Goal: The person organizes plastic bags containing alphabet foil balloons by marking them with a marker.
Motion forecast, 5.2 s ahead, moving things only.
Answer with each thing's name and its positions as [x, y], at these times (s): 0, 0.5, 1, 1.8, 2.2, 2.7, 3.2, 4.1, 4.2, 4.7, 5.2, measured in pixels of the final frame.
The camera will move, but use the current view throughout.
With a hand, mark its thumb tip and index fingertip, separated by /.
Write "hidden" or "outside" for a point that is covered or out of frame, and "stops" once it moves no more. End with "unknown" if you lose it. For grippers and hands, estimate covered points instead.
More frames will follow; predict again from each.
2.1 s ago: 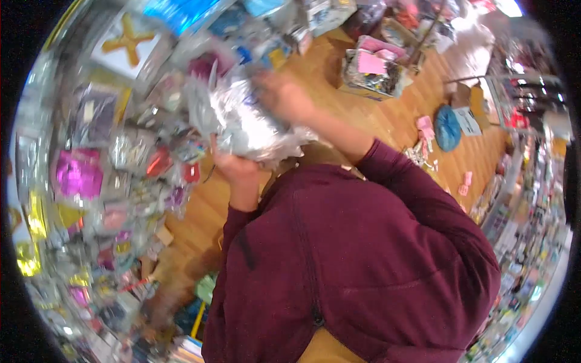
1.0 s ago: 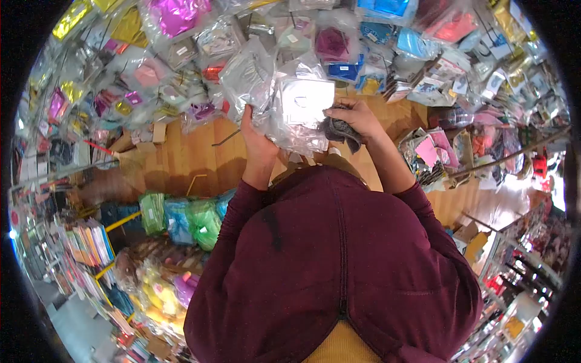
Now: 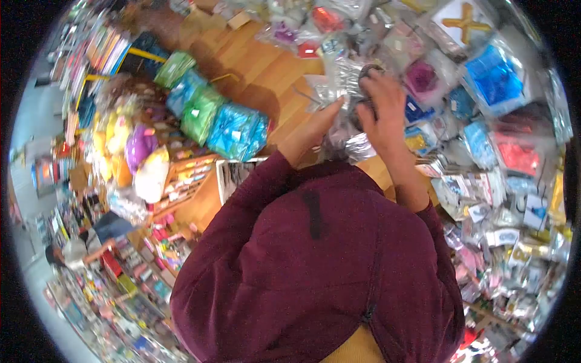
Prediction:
stack of bagged silver foil balloons: [343, 104] [361, 130] [369, 129] [374, 84] [357, 36] [373, 39] [363, 26] [369, 52] [374, 57] [387, 68] [380, 67]
dark grey cloth: [368, 91] [392, 110] [387, 122] [396, 81] [398, 44] [402, 109] [380, 86] [369, 114] [372, 117] [390, 136] [384, 129]
left hand: [342, 101]/[352, 104] [365, 139]/[364, 135] [383, 137]/[384, 128] [387, 102]/[389, 101] [340, 18]/[360, 26] [327, 4]/[348, 8] [336, 7]/[356, 14] [351, 35]/[372, 46] [356, 41]/[378, 56] [367, 83]/[375, 55] [351, 31]/[367, 38]
right hand: [367, 100]/[370, 83] [387, 97]/[386, 91] [391, 118]/[388, 105] [396, 81]/[399, 67] [399, 42]/[410, 31] [400, 96]/[395, 94] [399, 78]/[394, 76] [376, 97]/[377, 100] [378, 98]/[377, 101] [401, 123]/[403, 118] [399, 117]/[399, 113]

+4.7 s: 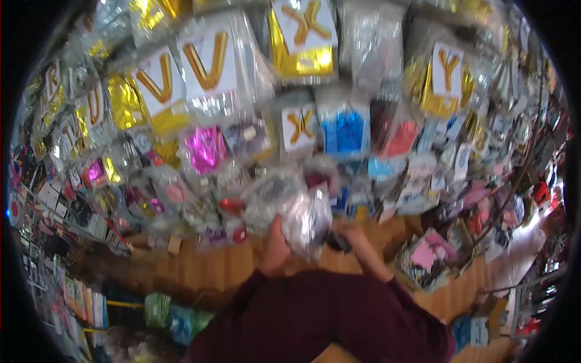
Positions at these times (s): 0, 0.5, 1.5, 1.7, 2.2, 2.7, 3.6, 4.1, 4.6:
stack of bagged silver foil balloons: [295, 211] [292, 216] [298, 221] [302, 217] [311, 223] [308, 234] [309, 224] [308, 223] [302, 223]
dark grey cloth: [338, 241] [331, 243] [347, 244] [338, 225] [301, 214] [328, 214] [360, 235] [359, 256] [354, 252]
left hand: [295, 233]/[282, 212] [258, 214]/[269, 208] [278, 219]/[287, 216] [292, 222]/[300, 220] [295, 232]/[301, 223] [289, 233]/[299, 232] [287, 220]/[291, 212] [282, 216]/[291, 211] [281, 217]/[290, 211]
right hand: [334, 228]/[333, 223] [330, 227]/[328, 224] [342, 224]/[337, 225] [341, 203]/[334, 205] [296, 239]/[292, 222] [324, 208]/[326, 207] [364, 218]/[356, 220] [350, 240]/[349, 242] [346, 237]/[346, 236]

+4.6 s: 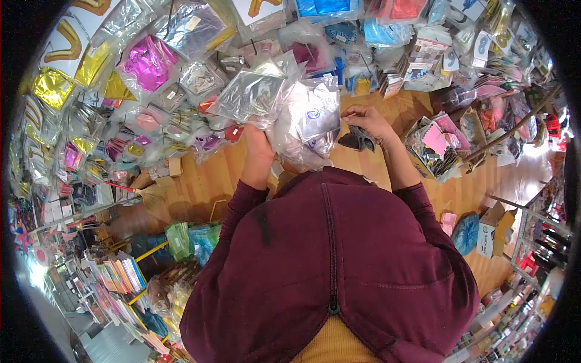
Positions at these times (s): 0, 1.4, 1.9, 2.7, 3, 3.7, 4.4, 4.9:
stack of bagged silver foil balloons: [286, 109] [337, 130] [329, 145] [268, 146] [265, 153] [262, 123] [261, 134] [245, 130]
dark grey cloth: [359, 139] [361, 106] [356, 130] [263, 140] [276, 131] [260, 141] [320, 158] [295, 161]
left hand: [256, 108]/[266, 97] [311, 115]/[327, 117] [309, 159]/[317, 155] [257, 140]/[269, 143] [258, 152]/[267, 151] [248, 116]/[265, 114] [223, 121]/[240, 112] [211, 121]/[228, 111]
right hand: [346, 119]/[346, 118] [380, 92]/[376, 89] [380, 122]/[375, 121] [258, 136]/[267, 123] [273, 129]/[279, 123] [263, 137]/[272, 118] [326, 142]/[321, 143] [291, 146]/[293, 146]

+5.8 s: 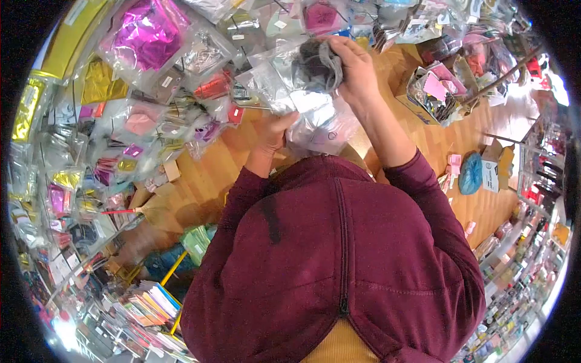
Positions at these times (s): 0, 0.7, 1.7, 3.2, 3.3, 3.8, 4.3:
stack of bagged silver foil balloons: [301, 100] [307, 102] [294, 92] [313, 95] [313, 90] [306, 83] [324, 86]
dark grey cloth: [317, 66] [323, 68] [369, 116] [363, 98] [366, 98] [364, 70] [306, 40]
left hand: [286, 108]/[296, 92] [288, 107]/[298, 101] [244, 88]/[258, 77] [268, 102]/[283, 88] [270, 103]/[287, 89] [298, 108]/[285, 86] [339, 125]/[343, 92]
right hand: [333, 43]/[324, 39] [325, 55]/[324, 49] [375, 96]/[365, 101] [354, 79]/[356, 84] [357, 77]/[359, 80] [366, 41]/[364, 42] [313, 6]/[305, 8]

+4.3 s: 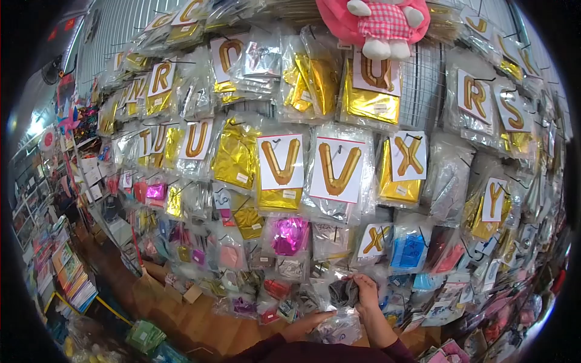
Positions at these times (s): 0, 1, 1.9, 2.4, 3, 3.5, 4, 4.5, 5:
stack of bagged silver foil balloons: [336, 313] [323, 305] [316, 301] [321, 306] [313, 313] [310, 309] [316, 312] stops
dark grey cloth: [343, 292] [330, 298] [328, 309] [358, 334] [348, 343] [331, 349] [348, 349] [352, 320] [341, 296]
left hand: [330, 327]/[342, 317] [323, 309]/[327, 313] [301, 294]/[314, 293] [294, 289]/[308, 288] [294, 294]/[307, 294] [305, 304]/[315, 305] [306, 304]/[305, 307] [314, 309]/[312, 312] [313, 314]/[319, 316]
right hand: [356, 278]/[352, 277] [328, 300]/[333, 285] [330, 307]/[339, 294] [366, 318]/[358, 323] [354, 328]/[353, 326] [334, 337]/[333, 336] [351, 338]/[351, 340] [358, 303]/[356, 304] [354, 288]/[352, 283]

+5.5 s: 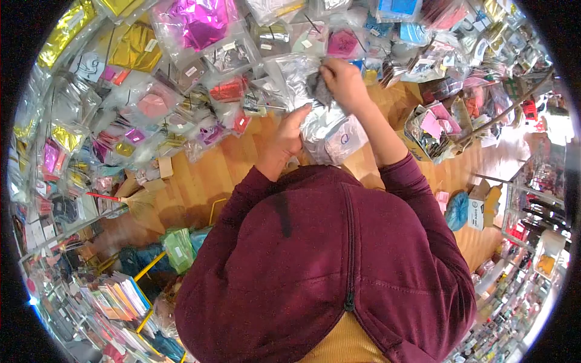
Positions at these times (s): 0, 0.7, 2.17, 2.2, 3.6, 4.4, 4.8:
stack of bagged silver foil balloons: [313, 107] [296, 95] [320, 100] [322, 100] [352, 88] [345, 91] [346, 94]
dark grey cloth: [321, 87] [322, 111] [373, 150] [376, 144] [362, 91] [375, 135] [383, 135]
left hand: [308, 112]/[316, 106] [275, 96]/[288, 83] [294, 92]/[307, 85] [299, 91]/[311, 85] [331, 70]/[351, 70] [330, 55]/[346, 61] [334, 67]/[332, 65]
right hand: [323, 71]/[325, 62] [328, 119]/[325, 100] [370, 117]/[361, 114] [375, 113]/[367, 112] [367, 91]/[359, 75] [377, 112]/[368, 120] [381, 111]/[375, 117]

